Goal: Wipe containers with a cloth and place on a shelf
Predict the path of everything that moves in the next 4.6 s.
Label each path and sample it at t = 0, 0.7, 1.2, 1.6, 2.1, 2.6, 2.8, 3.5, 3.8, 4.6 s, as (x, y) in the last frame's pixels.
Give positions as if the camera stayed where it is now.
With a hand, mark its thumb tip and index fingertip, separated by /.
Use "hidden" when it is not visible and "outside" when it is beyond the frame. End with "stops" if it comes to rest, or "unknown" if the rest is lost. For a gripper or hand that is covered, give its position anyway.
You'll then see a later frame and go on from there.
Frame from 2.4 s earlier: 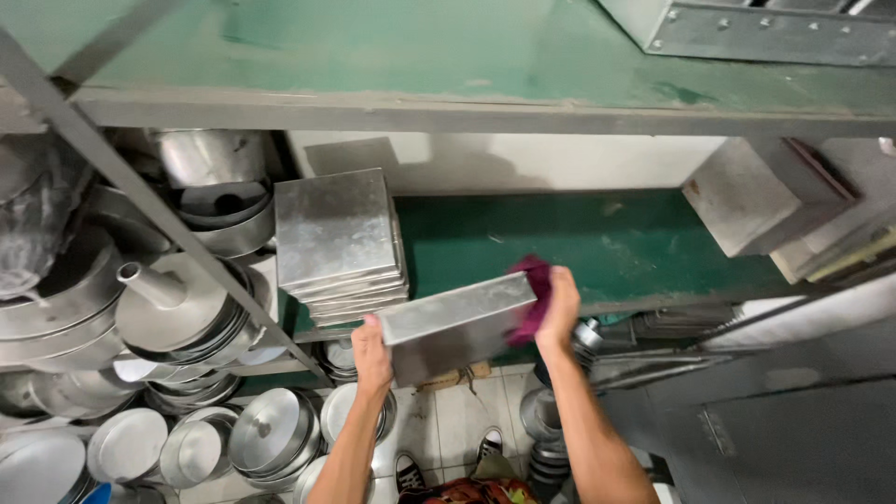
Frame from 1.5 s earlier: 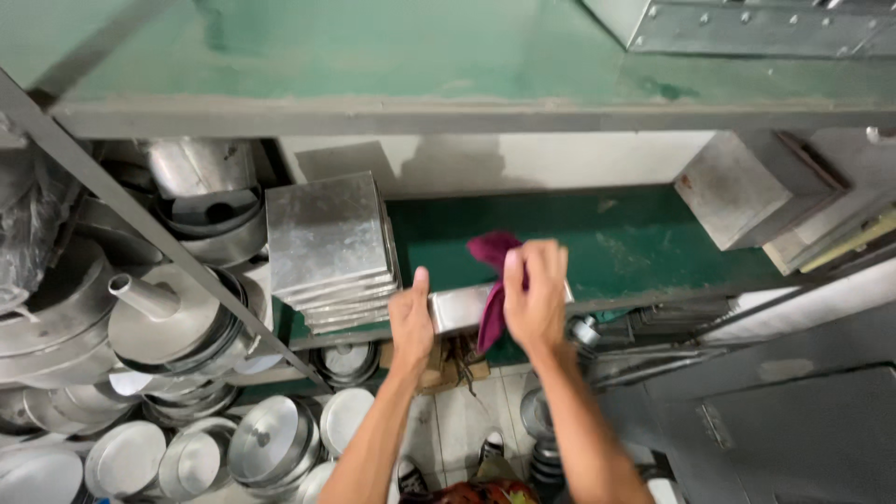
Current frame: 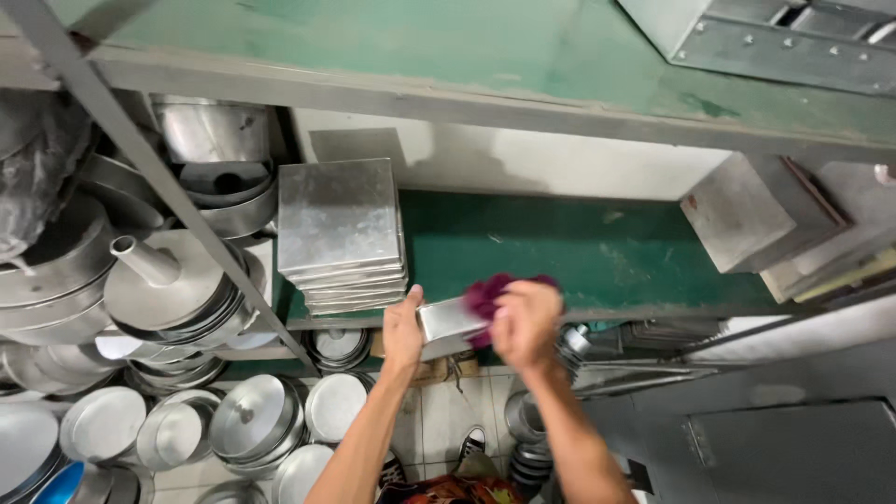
square metal baking pan with blue interior: (469, 318) (516, 317) (495, 319) (464, 333) (463, 311) (444, 314) (445, 302) (493, 315) (466, 327) (455, 332)
maroon cloth: (490, 301) (510, 325) (498, 316) (484, 315) (493, 292) (511, 299) (539, 292) (461, 314) (513, 318) (539, 341)
left hand: (423, 298)/(428, 331) (454, 309)/(461, 300) (446, 283)/(454, 333) (402, 298)/(405, 340) (404, 283)/(405, 323) (375, 298)/(382, 316) (371, 283)/(378, 300) (444, 283)/(451, 322) (400, 300)/(398, 335) (380, 288)/(402, 296)
right hand: (501, 315)/(498, 314) (503, 301)/(525, 316) (510, 302)/(488, 279) (501, 300)/(498, 297) (505, 298)/(504, 287) (527, 284)/(523, 280) (548, 284)/(537, 277) (472, 301)/(467, 298) (518, 310)/(510, 304) (536, 301)/(521, 313)

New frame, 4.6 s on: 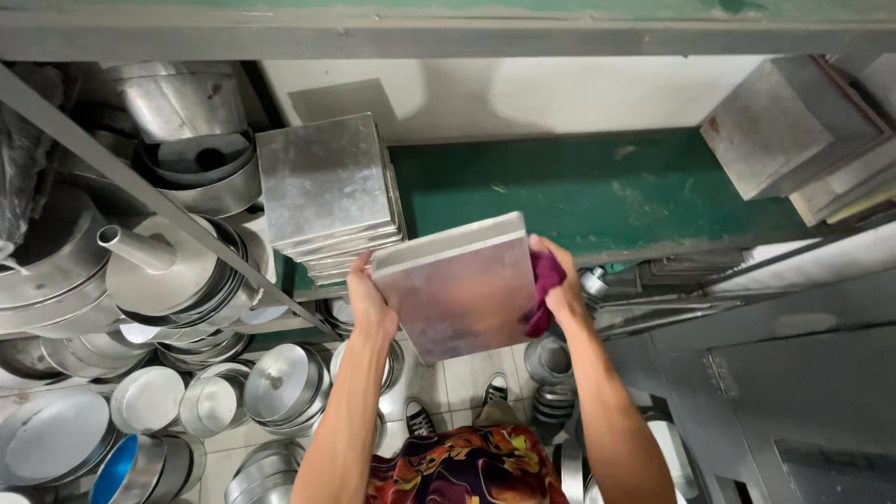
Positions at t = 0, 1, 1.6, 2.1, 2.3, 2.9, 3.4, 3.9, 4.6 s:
square metal baking pan with blue interior: (455, 290) (446, 268) (453, 279) (464, 276) (492, 252) (491, 290) (493, 309) (484, 294) (474, 271)
maroon cloth: (543, 290) (463, 302) (492, 285) (535, 308) (500, 303) (496, 255) (441, 278) (455, 349) (481, 326)
left hand: (373, 253)/(396, 259) (359, 265)/(390, 266) (363, 265)/(392, 281) (390, 266)/(399, 276) (448, 272)/(431, 265) (423, 271)/(402, 244) (426, 274)/(416, 245) (413, 268)/(408, 241) (403, 251)/(393, 221)
right hand: (536, 249)/(523, 263) (456, 343)/(440, 316) (482, 303)/(479, 280) (528, 281)/(529, 288) (491, 321)/(494, 304) (490, 290)/(501, 248) (429, 315)/(425, 282) (479, 407)/(462, 370) (497, 367)/(483, 345)

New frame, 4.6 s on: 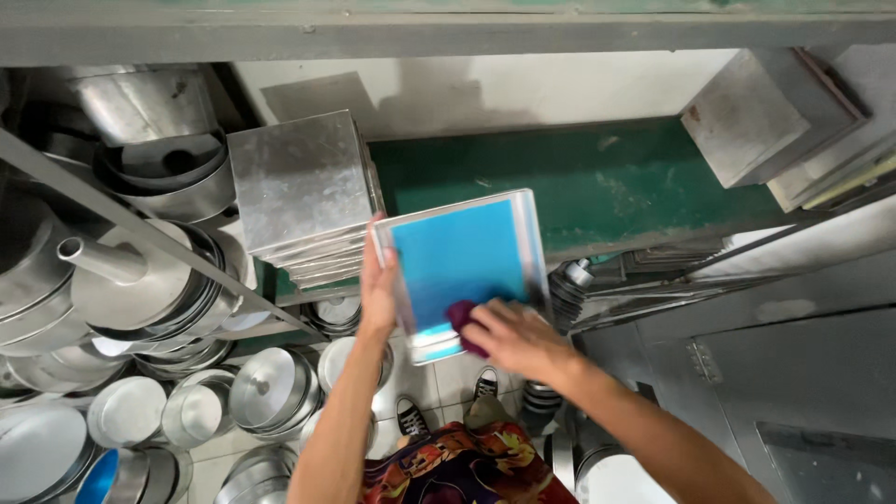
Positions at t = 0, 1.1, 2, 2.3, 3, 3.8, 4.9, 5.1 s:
square metal baking pan with blue interior: (461, 272) (497, 220) (468, 239) (456, 247) (451, 277) (484, 263) (446, 275) (454, 281)
maroon cloth: (469, 325) (480, 290) (456, 294) (462, 297) (478, 323) (472, 326) (475, 317) (487, 326)
left hand: (388, 252)/(377, 221) (396, 275)/(395, 257) (417, 271)/(414, 266) (405, 277)/(404, 263) (410, 288)/(413, 284) (411, 305)/(401, 286) (402, 317)/(405, 299) (414, 324)/(409, 284)
right hand: (485, 366)/(471, 344) (484, 319)/(473, 295) (456, 323)/(457, 315) (467, 324)/(468, 319) (462, 362)/(479, 335) (462, 348)/(471, 334) (475, 335)/(481, 334) (484, 336)/(494, 329)

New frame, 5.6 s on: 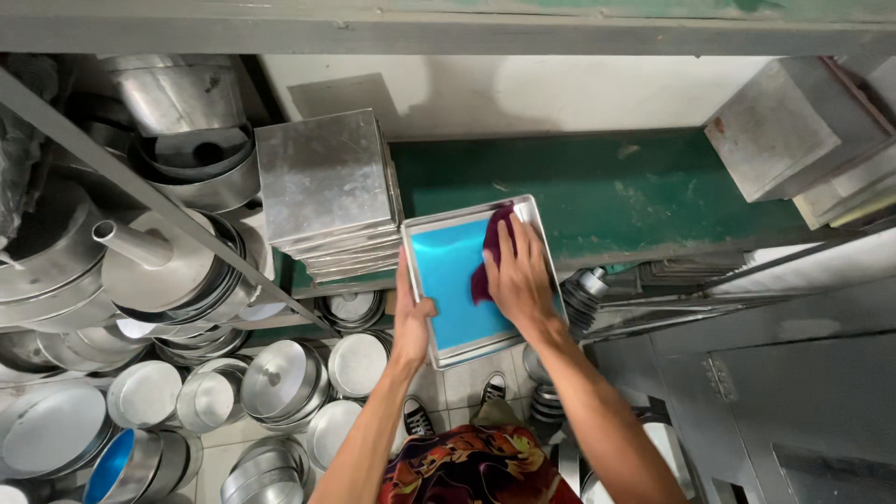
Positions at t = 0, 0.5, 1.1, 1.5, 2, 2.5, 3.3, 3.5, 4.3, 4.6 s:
square metal baking pan with blue interior: (480, 280) (456, 272) (459, 290) (474, 303) (535, 315) (589, 265) (658, 202) (653, 185) (677, 159) (674, 151)
maroon cloth: (493, 252) (457, 310) (477, 332) (472, 350) (600, 355) (647, 332) (681, 258) (692, 229) (695, 205) (688, 205)
left hand: (442, 326)/(406, 256) (414, 325)/(384, 248) (406, 322)/(392, 268) (427, 306)/(425, 267) (486, 284)/(482, 266) (569, 255)/(563, 242) (647, 209)/(635, 195) (639, 213)/(632, 186) (672, 194)/(672, 174) (673, 174)/(675, 160)
right hand: (487, 259)/(500, 230) (452, 325)/(434, 305) (491, 351)/(473, 349) (465, 380)/(469, 356) (608, 340)/(596, 327) (664, 327)/(663, 321) (708, 233)/(694, 238) (719, 202)/(706, 211) (715, 177)/(717, 175) (706, 174)/(726, 172)

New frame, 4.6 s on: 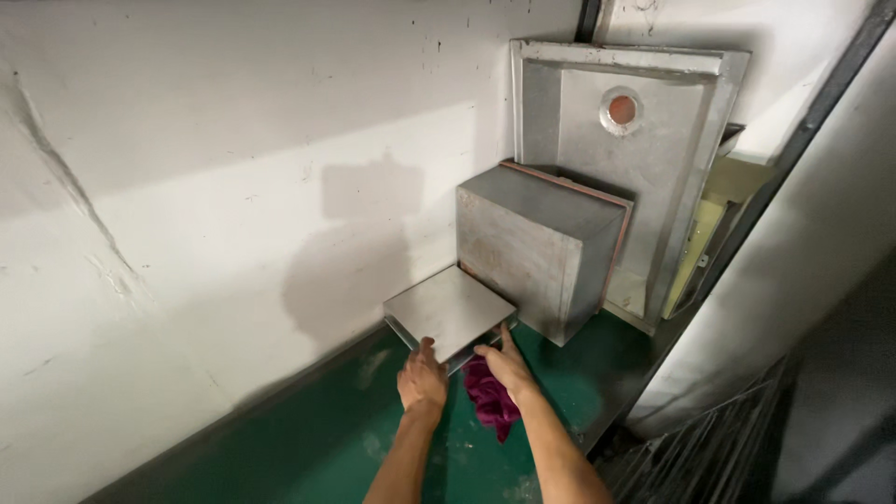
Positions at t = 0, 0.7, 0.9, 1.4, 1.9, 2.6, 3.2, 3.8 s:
maroon cloth: (489, 396) outside outside outside hidden hidden hidden hidden
left hand: (445, 365)/(436, 345) outside outside outside unknown
right hand: (477, 348)/(505, 324) outside outside outside unknown

